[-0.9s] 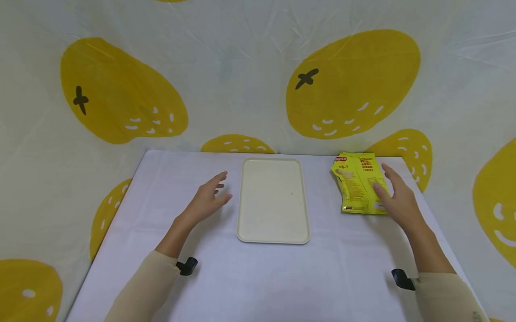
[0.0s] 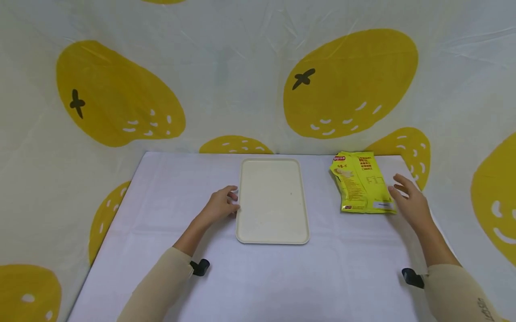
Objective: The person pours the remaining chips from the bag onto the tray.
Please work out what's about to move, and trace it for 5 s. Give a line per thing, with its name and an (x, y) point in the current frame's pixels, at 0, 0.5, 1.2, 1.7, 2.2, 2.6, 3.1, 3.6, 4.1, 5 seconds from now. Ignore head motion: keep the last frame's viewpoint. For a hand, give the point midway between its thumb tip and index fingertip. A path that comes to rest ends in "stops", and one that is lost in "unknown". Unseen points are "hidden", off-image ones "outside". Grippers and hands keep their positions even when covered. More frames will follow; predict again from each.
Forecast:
yellow chip bag: (361, 182) (361, 182) (360, 182) (363, 180) (363, 181) (365, 180) (366, 175) (353, 169) (331, 162) (300, 157)
right hand: (400, 180) (400, 187) (392, 194) (392, 191) (391, 194) (389, 194) (392, 190) (382, 181) (362, 173) (331, 161)

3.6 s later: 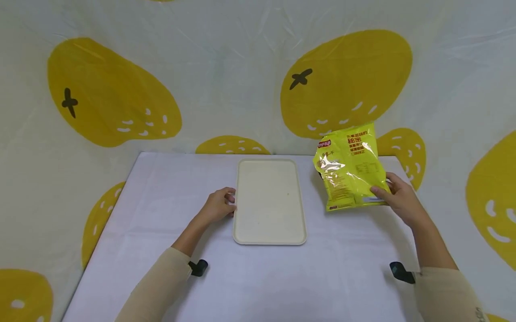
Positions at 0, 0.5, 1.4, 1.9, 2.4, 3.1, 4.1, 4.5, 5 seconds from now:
yellow chip bag: (352, 169) (329, 163) (301, 157) (294, 159) (289, 163) stops
right hand: (379, 181) (359, 174) (328, 161) (322, 162) (316, 161) (315, 159) (313, 154) (311, 152) (313, 149)

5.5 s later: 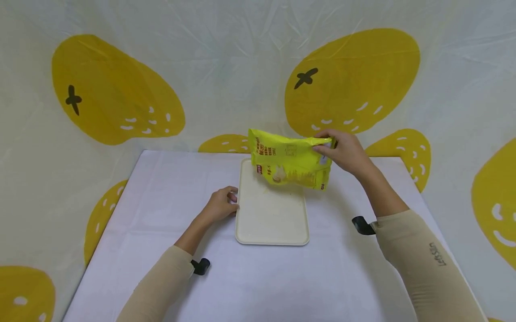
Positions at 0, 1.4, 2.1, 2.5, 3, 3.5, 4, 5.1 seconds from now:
right hand: (319, 145) (319, 148) (319, 147) (320, 146) (321, 146) (322, 137) (312, 135) (319, 135)

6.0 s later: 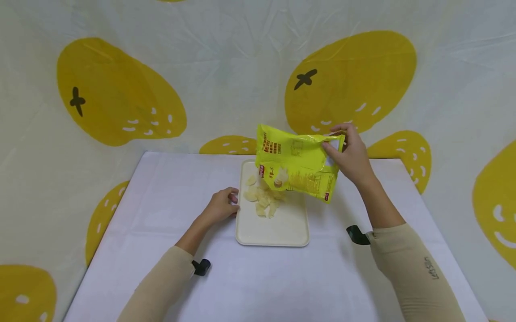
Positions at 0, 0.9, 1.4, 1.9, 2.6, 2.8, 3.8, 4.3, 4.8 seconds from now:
yellow chip bag: (298, 163) (308, 161) (324, 164) (335, 170) (354, 168) (356, 171) (346, 188) stops
right hand: (332, 138) (344, 138) (365, 153) (380, 165) (392, 186) (390, 193) (382, 207) stops

